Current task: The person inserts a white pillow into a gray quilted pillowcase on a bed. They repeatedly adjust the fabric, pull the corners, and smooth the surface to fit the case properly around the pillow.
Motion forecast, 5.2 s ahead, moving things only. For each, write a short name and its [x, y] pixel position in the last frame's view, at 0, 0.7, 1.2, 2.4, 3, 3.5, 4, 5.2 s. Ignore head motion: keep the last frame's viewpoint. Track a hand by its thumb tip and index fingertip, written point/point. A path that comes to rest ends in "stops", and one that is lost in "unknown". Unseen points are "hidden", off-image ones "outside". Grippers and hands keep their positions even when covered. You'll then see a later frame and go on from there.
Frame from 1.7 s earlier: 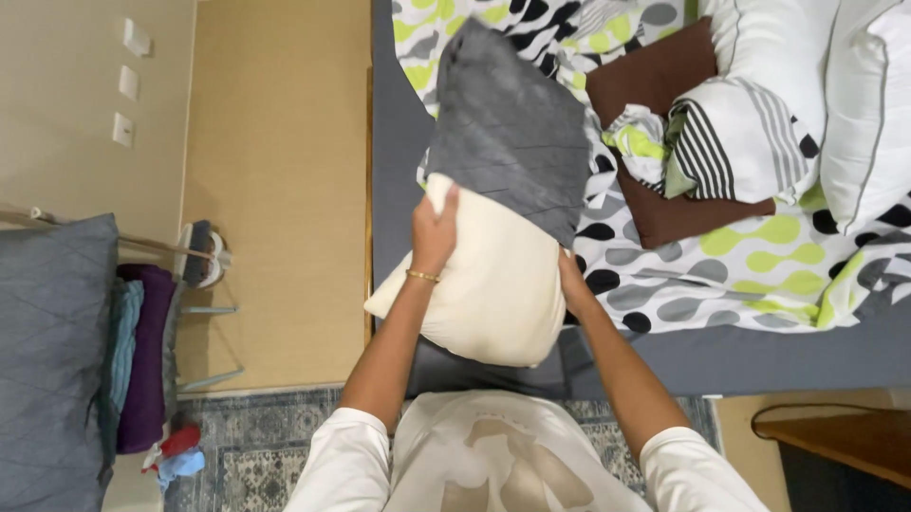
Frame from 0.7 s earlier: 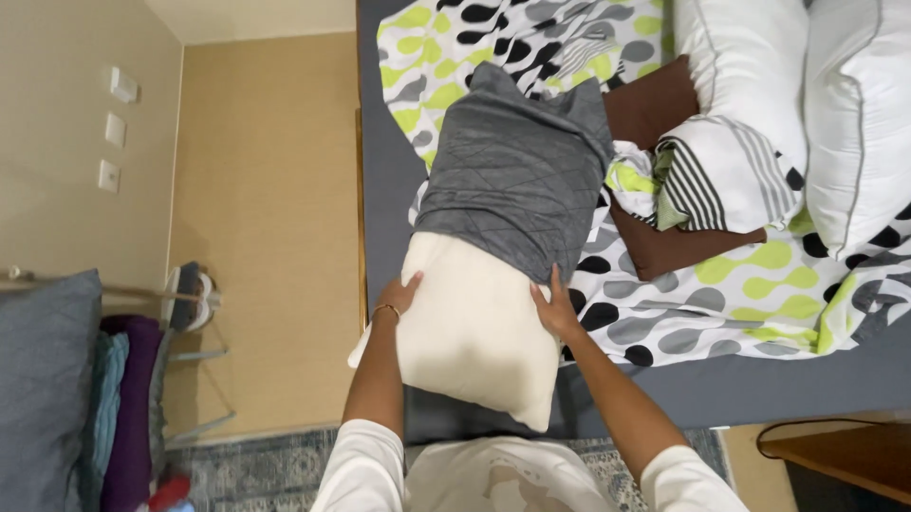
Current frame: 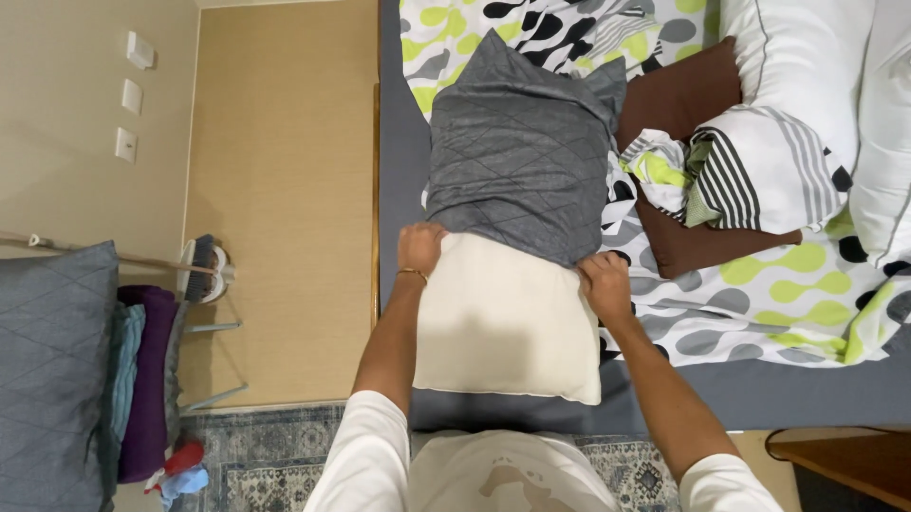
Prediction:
white pillow: [505, 313] [501, 334] [503, 339] [493, 363] [521, 351] [523, 357] [516, 339] [501, 355]
gray quilted pillowcase: [521, 156] [519, 169] [520, 176] [508, 193] [506, 187] [508, 187] [499, 177] [525, 196]
left hand: [447, 231]/[444, 234] [440, 282]/[439, 284] [455, 295]/[456, 295] [440, 312]/[443, 309] [516, 293]/[521, 288] [503, 317]/[514, 318] [505, 289]/[507, 285] [419, 294]/[431, 273]
right hand: [577, 268]/[575, 266] [562, 281]/[557, 281] [542, 283]/[536, 271] [486, 316]/[483, 307] [564, 298]/[558, 295] [574, 191]/[585, 197] [583, 192]/[583, 196] [542, 247]/[552, 225]

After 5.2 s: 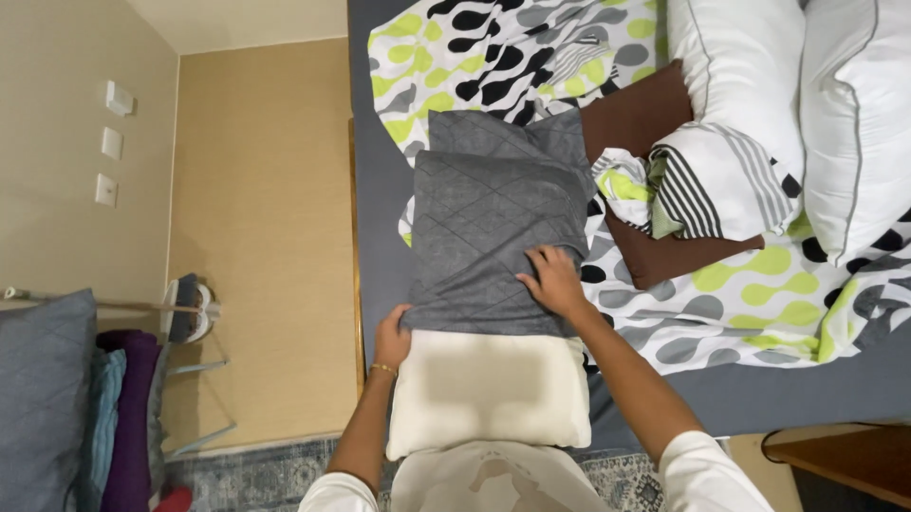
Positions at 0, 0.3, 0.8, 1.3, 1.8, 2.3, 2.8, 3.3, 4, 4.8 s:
gray quilted pillowcase: [498, 228] [503, 231] [493, 231] [491, 231] [493, 232] [480, 235] [478, 240] [480, 247] [493, 241] [484, 228]
left hand: [404, 329]/[414, 308] [448, 354]/[459, 336] [463, 371]/[473, 362] [451, 363]/[461, 357] [454, 362]/[458, 353] [449, 353]/[449, 347] [391, 230]/[380, 223] [419, 228]/[413, 229] [441, 248]/[438, 247] [421, 262]/[425, 260]
right hand: [518, 275]/[526, 253] [478, 274]/[471, 259] [424, 245]/[445, 232] [425, 236]/[434, 243] [436, 261]/[441, 264] [431, 265]/[439, 271] [433, 267]/[437, 268] [420, 253]/[426, 254] [430, 248]/[440, 209] [471, 219]/[476, 218]

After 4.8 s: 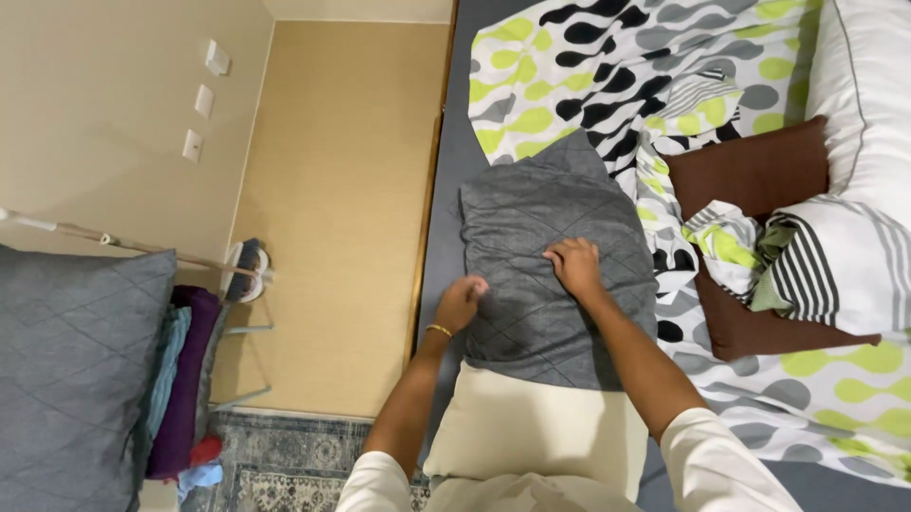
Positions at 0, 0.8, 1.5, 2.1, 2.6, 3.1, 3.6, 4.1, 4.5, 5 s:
white pillow: [535, 424] [529, 450] [531, 460] [523, 466] [532, 461] [532, 447] [525, 452] [519, 450] [523, 458] [526, 447]
gray quilted pillowcase: [555, 267] [540, 288] [548, 300] [536, 301] [545, 299] [533, 279] [539, 291] [544, 293] [556, 303] [557, 294]
left hand: [482, 288]/[486, 286] [503, 288]/[494, 267] [510, 324]/[508, 325] [508, 326]/[510, 328] [542, 314]/[537, 303] [561, 363]/[554, 363] [524, 294]/[518, 297] [510, 315]/[498, 298] [511, 303]/[507, 311] [486, 259]/[479, 255]
right hand: [543, 254]/[548, 254] [546, 272]/[551, 281] [566, 303]/[563, 301] [554, 316]/[560, 319] [563, 326]/[561, 322] [588, 291]/[589, 276] [592, 329]/[589, 327] [608, 339]/[603, 338] [568, 323]/[573, 302] [539, 334]/[536, 338]

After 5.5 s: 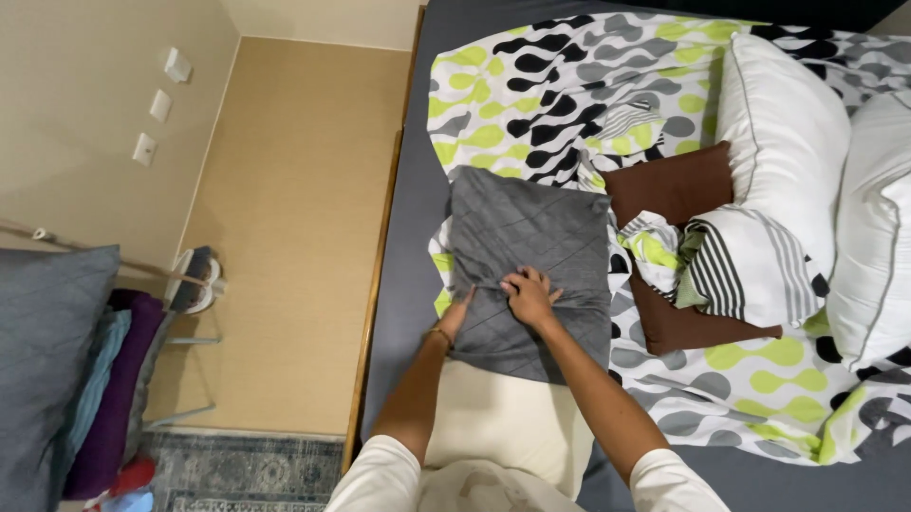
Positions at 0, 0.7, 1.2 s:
white pillow: [501, 418] [526, 392] [536, 412]
gray quilted pillowcase: [530, 270] [536, 201] [536, 223]
left hand: [472, 296]/[470, 289] [566, 256]/[541, 261] [533, 355]/[544, 289]
right hand: [501, 283]/[501, 281] [582, 247]/[597, 233] [561, 266]/[579, 247]

